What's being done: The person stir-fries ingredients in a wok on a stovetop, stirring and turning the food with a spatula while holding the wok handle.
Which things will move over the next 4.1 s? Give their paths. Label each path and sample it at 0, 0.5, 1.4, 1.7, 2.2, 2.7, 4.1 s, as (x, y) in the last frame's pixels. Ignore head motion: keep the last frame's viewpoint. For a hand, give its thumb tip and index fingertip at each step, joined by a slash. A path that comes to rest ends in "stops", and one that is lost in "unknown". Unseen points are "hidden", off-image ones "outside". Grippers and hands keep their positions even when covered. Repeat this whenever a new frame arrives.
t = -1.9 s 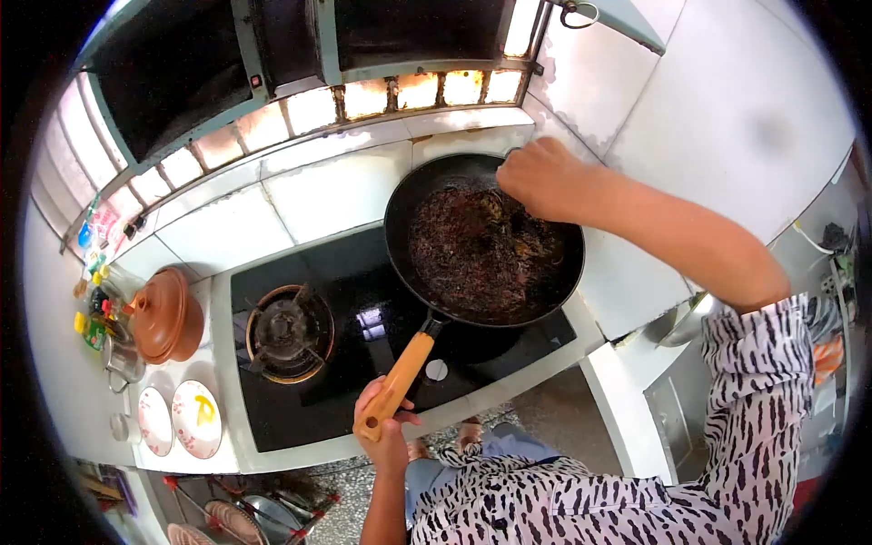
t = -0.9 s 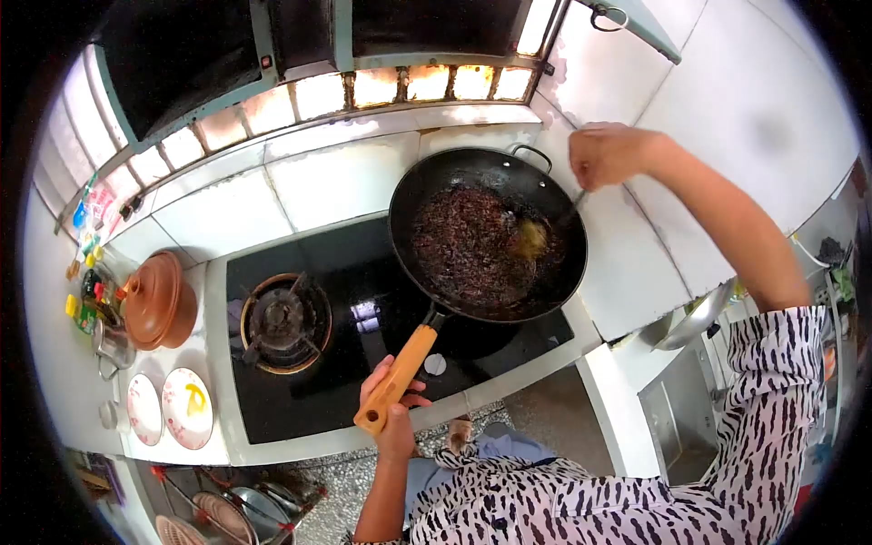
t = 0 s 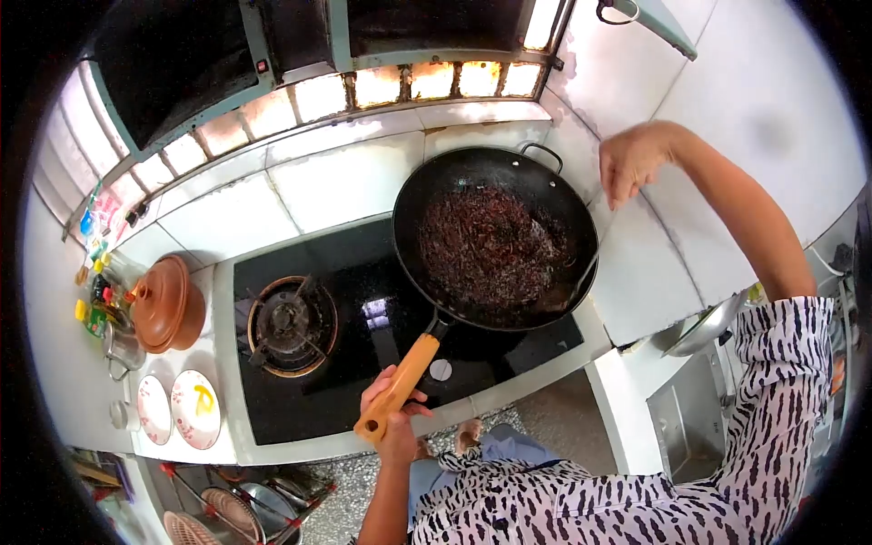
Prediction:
metal spatula: (586, 270) (539, 217) (467, 217) (517, 192) (570, 301) (540, 241) (550, 299)
right hand: (620, 208)/(618, 205) (586, 207)/(581, 211) (482, 219)/(489, 220) (551, 200)/(549, 205) (622, 346)/(606, 350) (576, 279)/(565, 283) (571, 338)/(561, 338)

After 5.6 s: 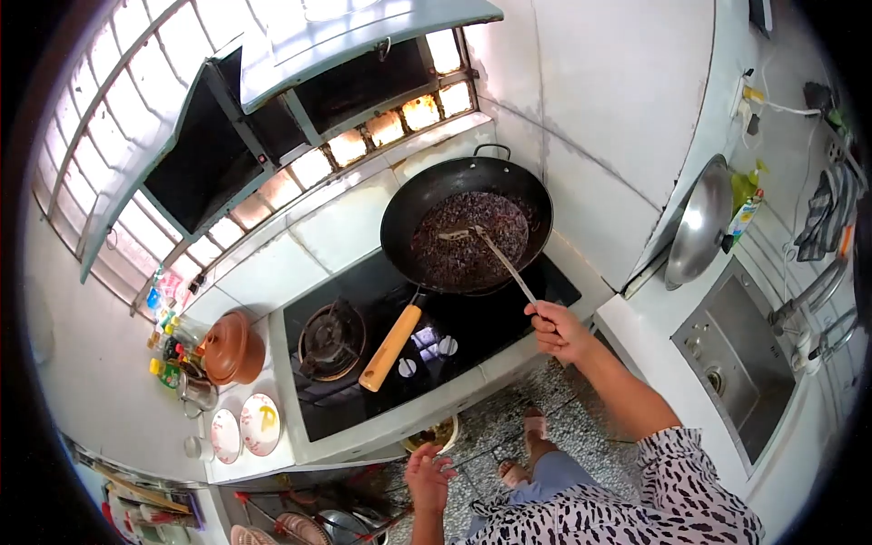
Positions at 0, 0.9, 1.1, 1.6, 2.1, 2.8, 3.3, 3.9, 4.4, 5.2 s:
metal spatula: (501, 258) (498, 181) (515, 185) (474, 198) (512, 198) (471, 186) (484, 227) (501, 208) (449, 215) (417, 208)
left hand: (425, 455)/(427, 445) (381, 363)/(375, 346) stops
right hand: (542, 301)/(531, 311) (519, 150)/(515, 153) (520, 148)/(520, 151) (498, 196)/(498, 196) (522, 158)/(524, 161) (471, 142)/(473, 142) (500, 203)/(500, 201) (510, 160)/(513, 166) (479, 215)/(475, 219) (433, 214)/(444, 209)

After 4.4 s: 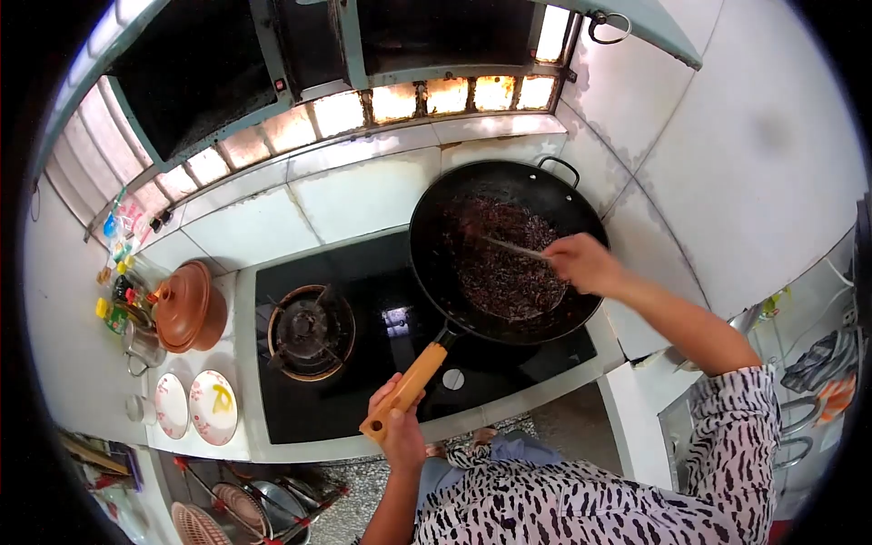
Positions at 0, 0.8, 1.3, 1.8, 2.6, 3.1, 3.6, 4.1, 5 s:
metal spatula: (515, 248) (475, 222) (568, 290) (587, 309) (539, 235) (578, 321) (553, 259) (529, 289) (556, 271)
right hand: (553, 264)/(544, 264) (493, 237)/(507, 235) (605, 318)/(593, 324) (635, 333)/(621, 344) (557, 259)/(546, 261) (620, 362)/(604, 362) (595, 272)/(587, 271) (561, 320)/(563, 318) (606, 319)/(589, 320)

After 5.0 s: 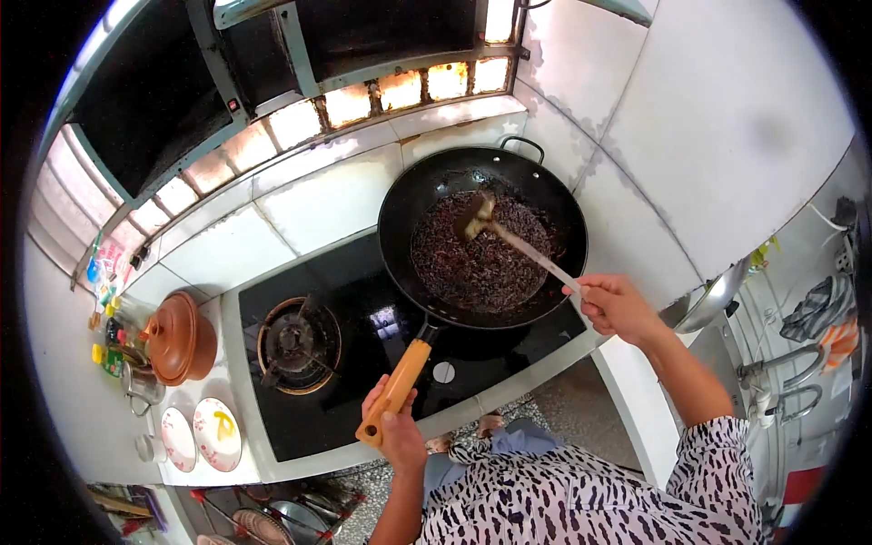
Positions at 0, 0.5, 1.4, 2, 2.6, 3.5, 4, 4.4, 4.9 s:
metal spatula: (527, 251) (529, 264) (564, 242) (551, 248) (574, 249) (563, 260) (518, 208) (543, 237) (491, 262)
right hand: (585, 292)/(568, 295) (583, 299)/(572, 295) (599, 194)/(592, 187) (582, 232)/(583, 228) (598, 212)/(600, 209) (590, 223)/(586, 219) (567, 200)/(563, 208) (591, 207)/(583, 209) (528, 253)/(524, 248)

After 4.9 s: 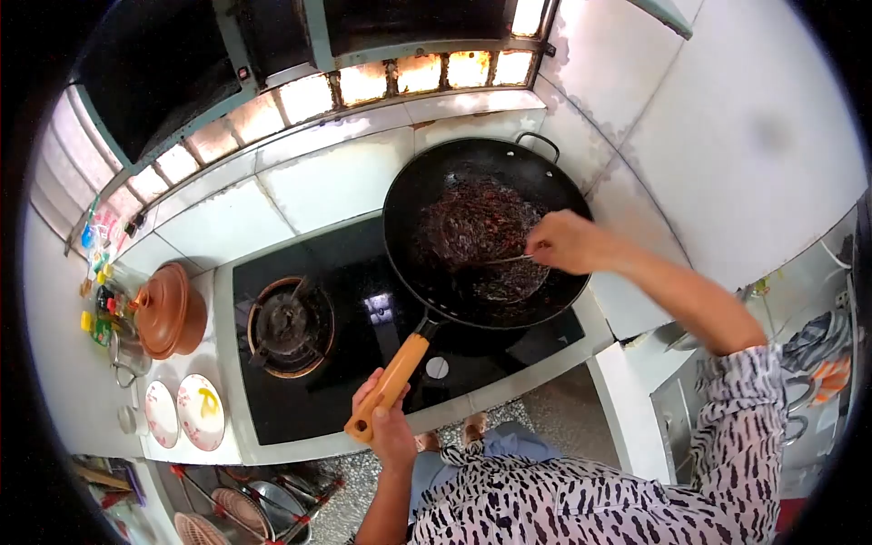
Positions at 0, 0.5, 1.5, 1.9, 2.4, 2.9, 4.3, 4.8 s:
metal spatula: (499, 260) (542, 235) (525, 205) (555, 304) (521, 264) (536, 303) (530, 329) (530, 329)
right hand: (538, 255)/(535, 249) (603, 240)/(591, 243) (559, 229)/(551, 227) (616, 357)/(600, 360) (552, 294)/(539, 300) (568, 345)/(557, 351) (551, 534)/(542, 534) outside

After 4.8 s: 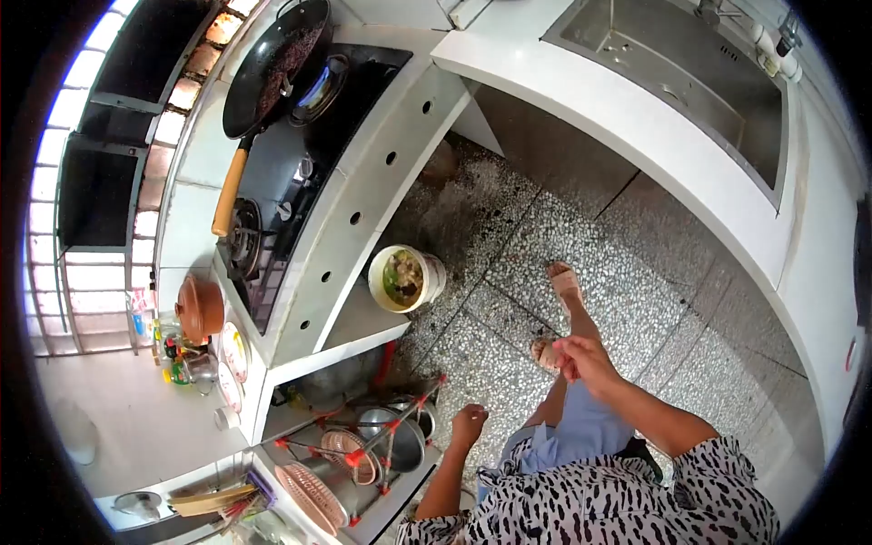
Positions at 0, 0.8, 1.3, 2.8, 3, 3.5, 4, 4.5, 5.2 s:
metal spatula: (285, 86) (285, 86) (285, 86) (285, 86) (285, 86) (285, 86) (285, 86) (275, 78) (242, 65)
left hand: (487, 413)/(482, 409) (502, 411)/(497, 406) (511, 405)/(506, 400) (560, 288)/(555, 285) (558, 276)/(552, 273) (543, 262)/(537, 255) (426, 246)/(427, 241) (266, 214)/(276, 207) (212, 198)/(223, 199)
right hand: (566, 341)/(556, 352) (569, 342)/(558, 350) (563, 343)/(551, 351) (606, 231)/(596, 240) (600, 215)/(589, 226) (581, 196)/(570, 207) (438, 147)/(433, 161) (278, 71)/(277, 94) (236, 43)/(244, 40)

